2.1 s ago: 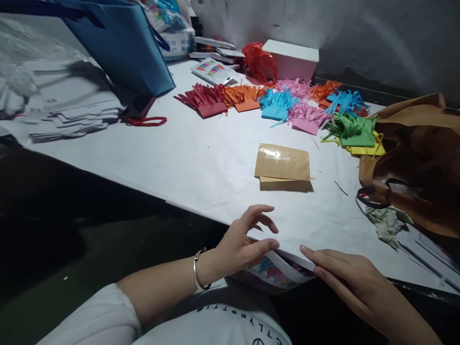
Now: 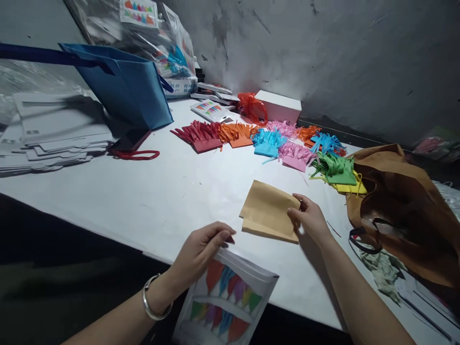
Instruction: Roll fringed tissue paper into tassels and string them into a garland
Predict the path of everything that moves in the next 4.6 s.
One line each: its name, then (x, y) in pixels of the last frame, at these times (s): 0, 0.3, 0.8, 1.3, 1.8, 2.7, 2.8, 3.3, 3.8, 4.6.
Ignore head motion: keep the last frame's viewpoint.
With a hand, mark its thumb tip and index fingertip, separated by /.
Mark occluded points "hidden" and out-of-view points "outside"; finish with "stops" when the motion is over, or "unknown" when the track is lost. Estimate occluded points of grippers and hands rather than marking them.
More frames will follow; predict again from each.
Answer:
white garland package with colorful print: (224, 303) (225, 308) (237, 324) (237, 316) (242, 321) (245, 322) (245, 322) (244, 322) (243, 323) (242, 319)
folded tan sticker sheet: (272, 211) (280, 245) (284, 273) (281, 271) (287, 276) (290, 278) (290, 279) (287, 279) (286, 280) (286, 275)
left hand: (228, 231)/(234, 236) (249, 231)/(253, 221) (261, 255)/(268, 256) (254, 253)/(264, 256) (256, 261)/(269, 264) (258, 262)/(271, 264) (258, 263)/(272, 264) (258, 261)/(271, 263) (259, 264)/(270, 265) (255, 261)/(268, 264)
right hand: (290, 208)/(294, 195) (307, 252)/(306, 228) (296, 259)/(288, 256) (298, 252)/(290, 251) (299, 255)/(295, 258) (300, 258)/(298, 256) (299, 258)/(296, 259) (301, 264)/(295, 270) (297, 264)/(292, 268) (303, 260)/(297, 264)

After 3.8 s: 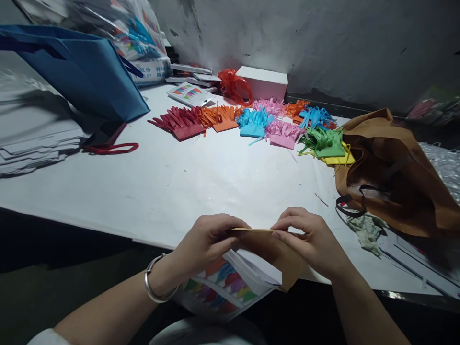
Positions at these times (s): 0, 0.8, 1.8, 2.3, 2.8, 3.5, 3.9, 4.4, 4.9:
white garland package with colorful print: (222, 287) (223, 283) (243, 264) (236, 279) (237, 282) (257, 282) (310, 270) (189, 61) (167, 77)
folded tan sticker sheet: (264, 246) (263, 242) (256, 229) (256, 229) (256, 229) (256, 229) (256, 229) (256, 229) (257, 223)
left hand: (238, 236)/(249, 236) (235, 234)/(248, 235) (252, 272)/(252, 259) (234, 268)/(243, 262) (232, 266)/(240, 258) (224, 311)/(231, 281) outside/(281, 291) (153, 45)/(185, 75) (245, 202)/(256, 200)
right hand: (276, 232)/(270, 236) (281, 227)/(273, 231) (278, 260)/(279, 266) (250, 279)/(253, 279) (251, 263)/(254, 251) (258, 319)/(276, 273) (320, 316)/(319, 288) unknown

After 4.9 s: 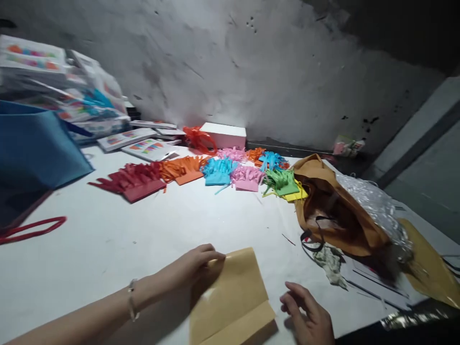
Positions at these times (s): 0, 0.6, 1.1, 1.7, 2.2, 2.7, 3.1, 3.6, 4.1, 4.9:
folded tan sticker sheet: (229, 297) (189, 208) stops
stack of green fringed tissue: (281, 182) (281, 182) (281, 178) (263, 176) (261, 179) stops
stack of yellow fringed tissue: (295, 195) (295, 195) (292, 190) (289, 183) (289, 184) (289, 183) (290, 182) (294, 184) (294, 183) (305, 177)
crumpled pale green cloth: (330, 264) (330, 264) (330, 264) (330, 264) (330, 264) (330, 264) (330, 264) (325, 260) (324, 258) (342, 226)
left hand: (215, 269)/(227, 262) (235, 201)/(240, 198) (283, 191)/(283, 188) (275, 193)/(273, 196) (295, 197)/(295, 199) (296, 195)/(296, 200) (296, 196)/(295, 200) (298, 198)/(296, 203) (299, 199)/(297, 203) (342, 218)/(340, 231)
right hand: (287, 296)/(286, 289) (284, 192)/(285, 188) (289, 201)/(290, 197) (290, 198)/(294, 197) (297, 193)/(299, 194) (296, 192)/(298, 192) (294, 190)/(296, 189) (324, 250)/(321, 243) (326, 256)/(326, 252) (348, 240)/(343, 226)

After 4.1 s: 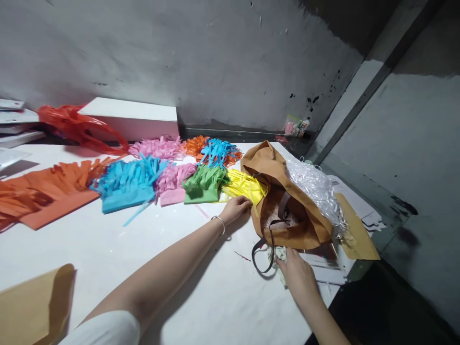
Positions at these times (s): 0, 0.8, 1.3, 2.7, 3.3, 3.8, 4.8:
stack of yellow fringed tissue: (244, 187) (251, 188) (249, 186) (239, 184) stops
crumpled pale green cloth: (281, 263) (296, 244) (298, 286) (284, 270) stops
left hand: (252, 202)/(251, 206) (295, 240)/(293, 248) (262, 207)/(258, 215) (236, 192)/(239, 192) (245, 199)/(243, 197) stops
right hand: (282, 260)/(282, 255) (301, 259)/(296, 244) (295, 255)/(295, 267) (243, 194)/(246, 191) (246, 190)/(249, 188) (243, 196)/(246, 193) (247, 196)/(250, 195)

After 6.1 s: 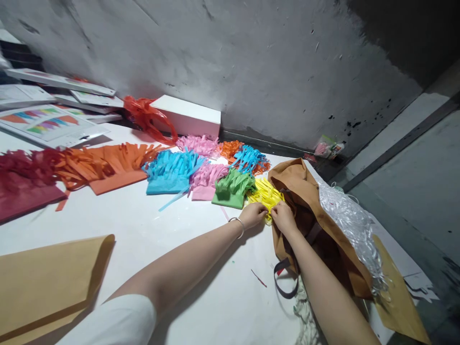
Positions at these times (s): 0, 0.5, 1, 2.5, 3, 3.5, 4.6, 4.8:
stack of yellow fringed tissue: (266, 196) (266, 197) (267, 198) hidden (241, 141) (274, 192) (269, 199) (269, 199)
single yellow fringed tissue sheet: hidden hidden hidden (309, 206) (330, 338) hidden hidden outside
right hand: (268, 208)/(270, 205) (271, 207)/(273, 204) (281, 207)/(283, 207) (324, 209)/(321, 207) outside/(352, 341) unknown

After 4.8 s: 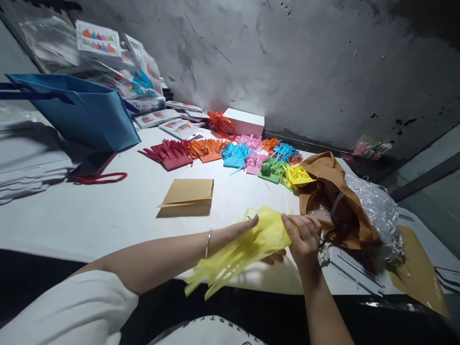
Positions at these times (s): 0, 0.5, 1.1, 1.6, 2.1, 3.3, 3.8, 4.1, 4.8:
single yellow fringed tissue sheet: (259, 240) (281, 231) (245, 240) (251, 241) stops
left hand: (258, 217)/(279, 244) (241, 239)/(240, 241) (238, 258)/(244, 255) (237, 257)/(243, 252) (237, 254)/(240, 256) (238, 232)/(234, 238) (242, 232)/(240, 232) (241, 239)/(243, 244) (237, 230)/(233, 237)
right hand: (292, 225)/(281, 215) (302, 244)/(287, 230) (252, 268)/(257, 246) (261, 265)/(259, 253) (251, 260)/(249, 254) (262, 235)/(264, 243) (256, 246)/(250, 242) (253, 247)/(249, 243) (264, 232)/(266, 237)

